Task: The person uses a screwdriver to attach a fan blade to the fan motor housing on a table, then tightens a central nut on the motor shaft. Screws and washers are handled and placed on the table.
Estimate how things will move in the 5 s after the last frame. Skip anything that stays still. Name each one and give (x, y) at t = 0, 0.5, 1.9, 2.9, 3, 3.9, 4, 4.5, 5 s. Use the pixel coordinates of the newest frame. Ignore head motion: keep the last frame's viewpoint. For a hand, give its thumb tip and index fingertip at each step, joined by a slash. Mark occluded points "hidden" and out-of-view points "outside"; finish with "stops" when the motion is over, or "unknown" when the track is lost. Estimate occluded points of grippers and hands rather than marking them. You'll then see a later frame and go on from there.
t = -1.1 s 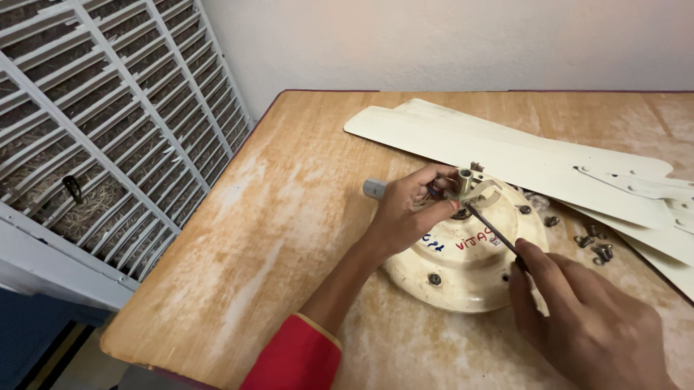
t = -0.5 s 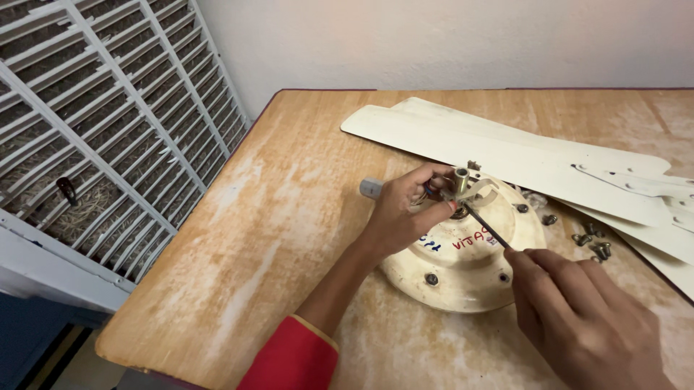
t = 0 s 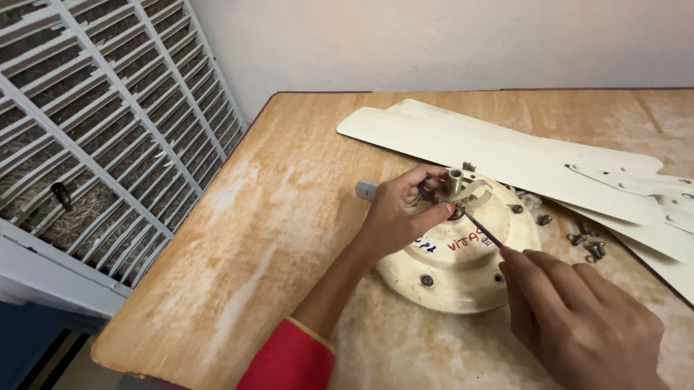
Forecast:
black-handled screwdriver: (503, 249) (505, 254) (519, 253) (505, 250) (504, 250) (505, 248) stops
right hand: (520, 271)/(517, 254) (508, 273)/(521, 254) (523, 266)/(531, 241) (519, 275)/(523, 252) (517, 276)/(518, 252) (527, 295)/(518, 255) (536, 302)/(517, 255) (516, 279)/(515, 251) (526, 277)/(522, 246)

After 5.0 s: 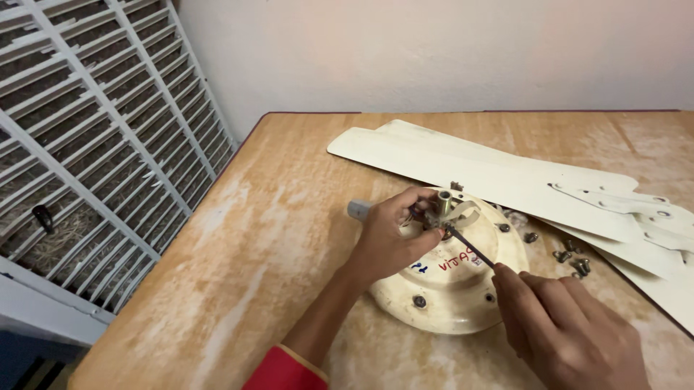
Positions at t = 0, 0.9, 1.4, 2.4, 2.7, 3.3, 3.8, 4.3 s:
black-handled screwdriver: (493, 268) (510, 267) outside outside outside outside (688, 282) (635, 256)
small bunch of metal screws and washers: hidden hidden outside outside outside outside (680, 283) (634, 262)
left hand: (442, 234)/(436, 198) (443, 237)/(430, 177) (489, 254)/(448, 195) outside outside outside (638, 278)/(635, 276) (618, 260)/(619, 254)
right hand: (511, 296)/(506, 266) (516, 284)/(523, 260) outside outside outside outside (679, 303)/(687, 291) (630, 273)/(638, 268)

